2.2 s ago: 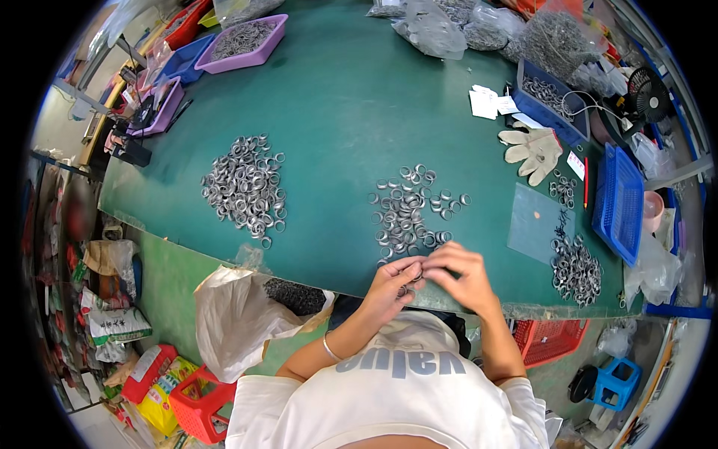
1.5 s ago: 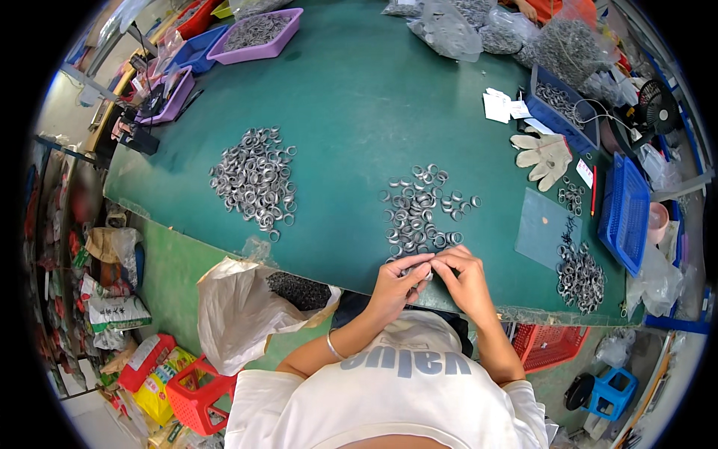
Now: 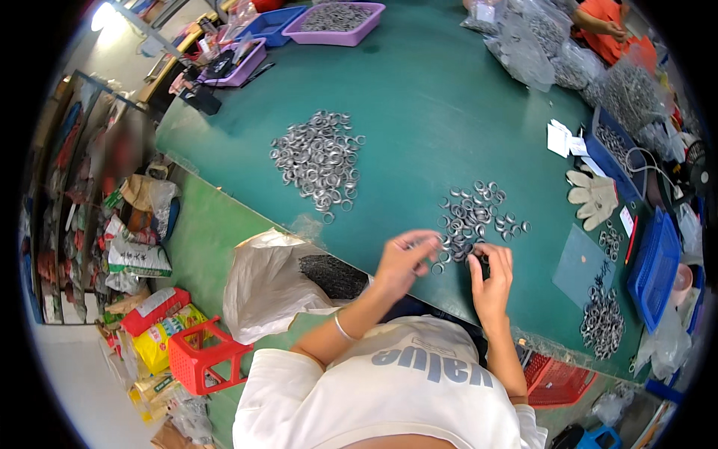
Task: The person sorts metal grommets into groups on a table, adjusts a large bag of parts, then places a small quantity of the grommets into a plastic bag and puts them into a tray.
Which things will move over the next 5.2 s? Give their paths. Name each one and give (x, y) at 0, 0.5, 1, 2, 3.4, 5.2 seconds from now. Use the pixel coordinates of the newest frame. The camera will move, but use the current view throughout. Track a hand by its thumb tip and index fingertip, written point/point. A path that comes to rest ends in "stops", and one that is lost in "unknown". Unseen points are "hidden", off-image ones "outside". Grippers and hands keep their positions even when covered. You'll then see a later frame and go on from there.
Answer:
handful of metal grommets: (417, 247) (322, 137) hidden hidden hidden hidden
left hand: (434, 241)/(438, 236) (333, 136)/(334, 129) (359, 156)/(347, 139) (441, 302)/(448, 276) (426, 296)/(439, 283) (447, 295)/(460, 289)
right hand: (468, 261)/(477, 248) (451, 264)/(455, 241) (464, 257)/(465, 248) (475, 253)/(481, 255) (468, 263)/(471, 257) (489, 253)/(491, 253)

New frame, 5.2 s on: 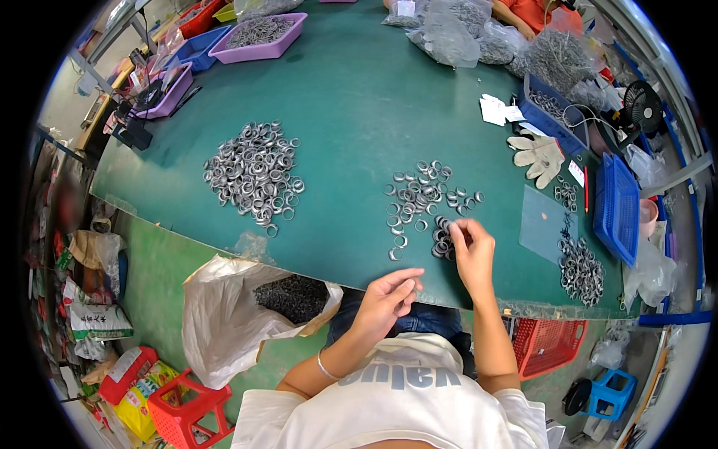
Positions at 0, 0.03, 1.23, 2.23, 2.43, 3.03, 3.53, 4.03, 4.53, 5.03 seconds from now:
handful of metal grommets: hidden hidden (405, 289) (407, 297) (407, 297) (415, 291) (419, 292) (415, 286) (420, 285) (412, 289)
left hand: (417, 283)/(428, 274) (415, 280)/(426, 270) (408, 282)/(417, 269) (413, 278)/(421, 273) (417, 278)/(426, 272) (419, 272)/(429, 267) (422, 275)/(431, 268) (414, 266)/(425, 266) (418, 266)/(431, 266) (418, 270)/(428, 269)
right hand: (449, 231)/(451, 231) (445, 239)/(445, 239) (446, 219)/(451, 215) (470, 237)/(475, 238) (475, 230)/(481, 225) (443, 277)/(443, 273) (454, 255)/(461, 251) (457, 239)/(463, 231) (435, 283)/(437, 279) (459, 237)/(458, 228)

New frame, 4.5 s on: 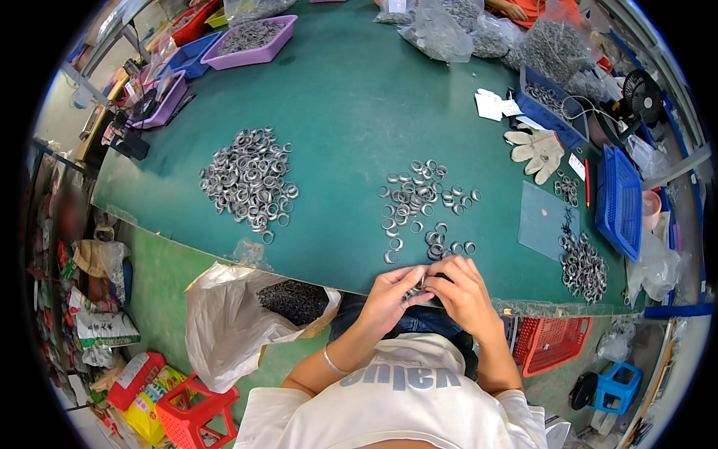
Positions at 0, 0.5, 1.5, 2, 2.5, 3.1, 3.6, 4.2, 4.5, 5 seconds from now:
large brown sack with white lining: (250, 313) (250, 313) (250, 313) (250, 313) (250, 313) (250, 313) (246, 309) (254, 312) (251, 338) (232, 327)
handful of metal grommets: (417, 287) (409, 291) (410, 284) (317, 236) (252, 174) hidden hidden hidden hidden hidden
left hand: (415, 268)/(429, 267) (415, 272)/(426, 270) (429, 286)/(434, 279) (326, 229)/(325, 213) (268, 179)/(267, 166) outside/(431, 432) (205, 315)/(179, 298) (208, 337)/(213, 351) (194, 373)/(204, 383) (296, 367)/(284, 345)
right hand: (432, 286)/(434, 281) (457, 237)/(456, 228) (433, 284)/(428, 275) (413, 259)/(413, 234) (411, 256)/(412, 233) (391, 270)/(384, 256) (330, 309)/(341, 308) (327, 307)/(349, 312) (309, 360)/(332, 361) (301, 344)/(323, 345)

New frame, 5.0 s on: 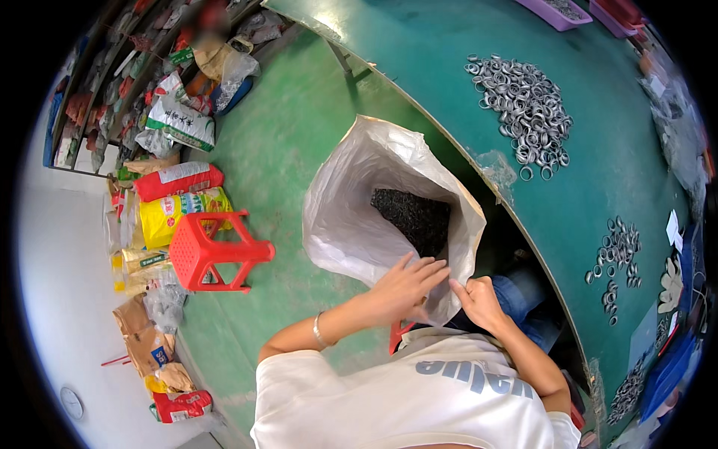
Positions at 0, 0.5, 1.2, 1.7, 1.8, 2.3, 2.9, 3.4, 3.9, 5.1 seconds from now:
large brown sack with white lining: (393, 213) (400, 235) (331, 178) (380, 196) (382, 198) (390, 196) (406, 208) stops
left hand: (428, 301)/(442, 274) (429, 320)/(441, 308) (332, 274)/(336, 260) (391, 287)/(402, 279) (392, 284)/(400, 278) (437, 273)/(432, 246) (572, 289)/(593, 265) (592, 285)/(608, 268) (587, 305)/(593, 302) (591, 293)/(588, 303)
right hand: (452, 283)/(467, 298) (487, 272)/(486, 282) (397, 205)/(405, 224) (472, 215)/(471, 228) (475, 216)/(473, 231) (499, 252)/(494, 258) (598, 310)/(616, 303) (614, 305)/(623, 300) (613, 296)/(617, 292) (611, 290)/(616, 283)

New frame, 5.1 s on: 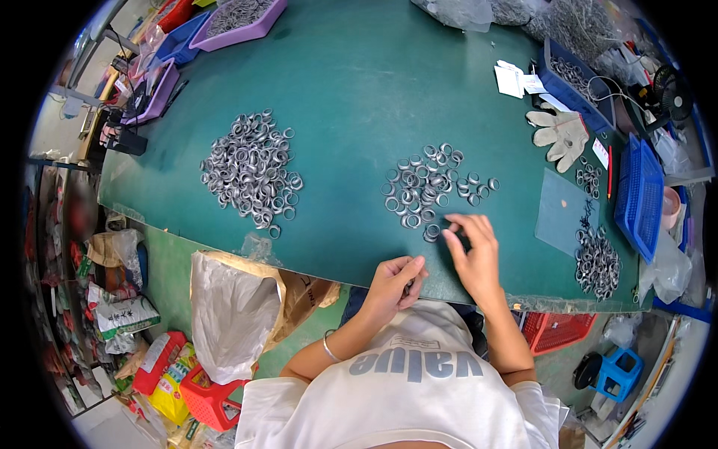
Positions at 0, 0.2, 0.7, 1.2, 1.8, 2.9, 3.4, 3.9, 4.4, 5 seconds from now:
handful of metal grommets: (408, 286) (408, 286) (410, 289) (411, 268) (415, 267) (416, 253) (388, 242) (309, 186) stops
handful of metal grommets: hidden hidden hidden hidden hidden hidden hidden hidden (428, 267) (424, 285)
left hand: (419, 261)/(429, 266) (416, 260)/(430, 261) (420, 267)/(430, 258) (412, 252)/(423, 247) (418, 246)/(428, 237) (427, 255)/(431, 241) (402, 244)/(402, 224) (317, 204)/(318, 183) (421, 255)/(438, 250) (431, 265)/(445, 266)
right hand: (446, 235)/(446, 224) (437, 236)/(441, 232) (434, 217)/(439, 213) (433, 226)/(434, 214) (440, 243)/(442, 239) (442, 239)/(441, 230) (447, 221)/(447, 206) (473, 225)/(468, 223) (448, 262)/(451, 257) (479, 215)/(487, 213)

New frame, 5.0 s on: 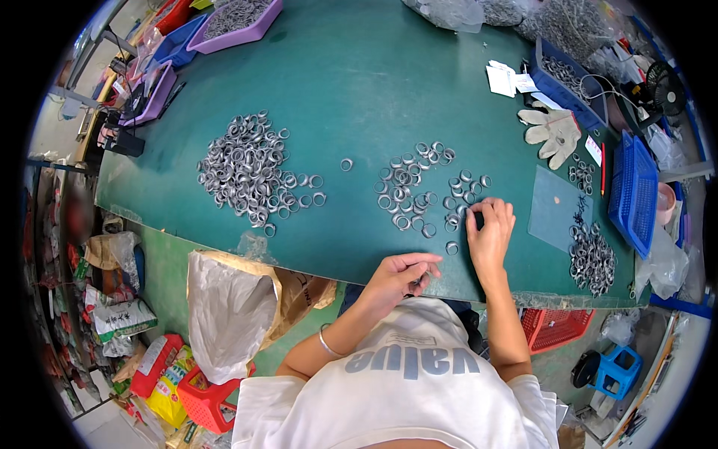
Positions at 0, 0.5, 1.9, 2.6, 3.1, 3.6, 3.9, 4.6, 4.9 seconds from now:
handful of metal grommets: (417, 282) (419, 282) (417, 284) (415, 269) (420, 273) (428, 262) (429, 259) (426, 267) (433, 256)
left hand: (424, 262)/(438, 263) (428, 267)/(441, 255) (425, 257)/(439, 257) (421, 247)/(434, 242) (432, 250)/(441, 246) (439, 253)/(447, 245) (438, 243)/(446, 236) (437, 239)/(452, 247) (431, 225)/(451, 232)
right hand: (471, 212)/(479, 210) (472, 213)/(476, 212) (451, 234)/(455, 226) (440, 247)/(443, 241) (468, 216)/(473, 209) (469, 227)/(471, 213) (466, 213)/(465, 214) (483, 200)/(488, 194) (481, 203)/(474, 209)

